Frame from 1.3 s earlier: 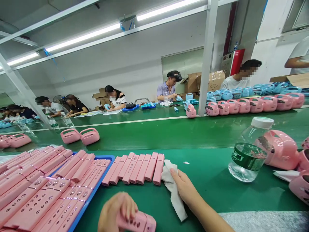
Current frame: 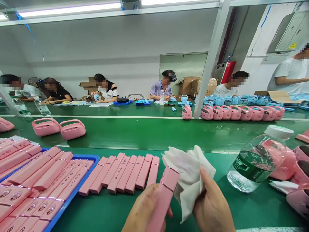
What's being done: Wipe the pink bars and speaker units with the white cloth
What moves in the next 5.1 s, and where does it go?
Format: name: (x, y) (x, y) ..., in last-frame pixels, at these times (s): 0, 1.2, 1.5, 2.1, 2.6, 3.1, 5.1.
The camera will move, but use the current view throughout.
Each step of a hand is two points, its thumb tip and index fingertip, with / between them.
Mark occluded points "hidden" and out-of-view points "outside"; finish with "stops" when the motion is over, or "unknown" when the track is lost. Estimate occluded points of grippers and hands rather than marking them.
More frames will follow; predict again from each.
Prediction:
white cloth: (189, 175) (144, 202) (169, 187) (177, 177) (172, 182) (155, 186) hidden
pink bar: (163, 200) (149, 198) (145, 198) (158, 207) (141, 197) (151, 214) (161, 176)
left hand: (159, 190)/(170, 196) (137, 174)/(161, 179) (133, 175)/(155, 197) (159, 185)/(167, 199) (145, 179)/(151, 207) (157, 183)/(166, 194) (73, 188)/(81, 184)
right hand: (197, 169)/(185, 159) outside/(138, 206) (176, 190)/(163, 176) (170, 189)/(164, 169) (175, 182)/(168, 168) (160, 200)/(156, 176) unknown

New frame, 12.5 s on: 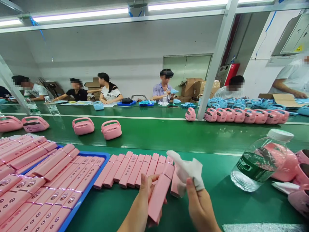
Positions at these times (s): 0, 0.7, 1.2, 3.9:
white cloth: (187, 171) (167, 176) (185, 169) (165, 186)
pink bar: (161, 189) (156, 194) (163, 191) hidden
left hand: (143, 172)/(163, 178) (142, 171)/(165, 174) (165, 183)/(166, 190) unknown
right hand: (185, 180)/(177, 169) (168, 200)/(161, 178) (191, 171)/(179, 165) (169, 204)/(164, 178)

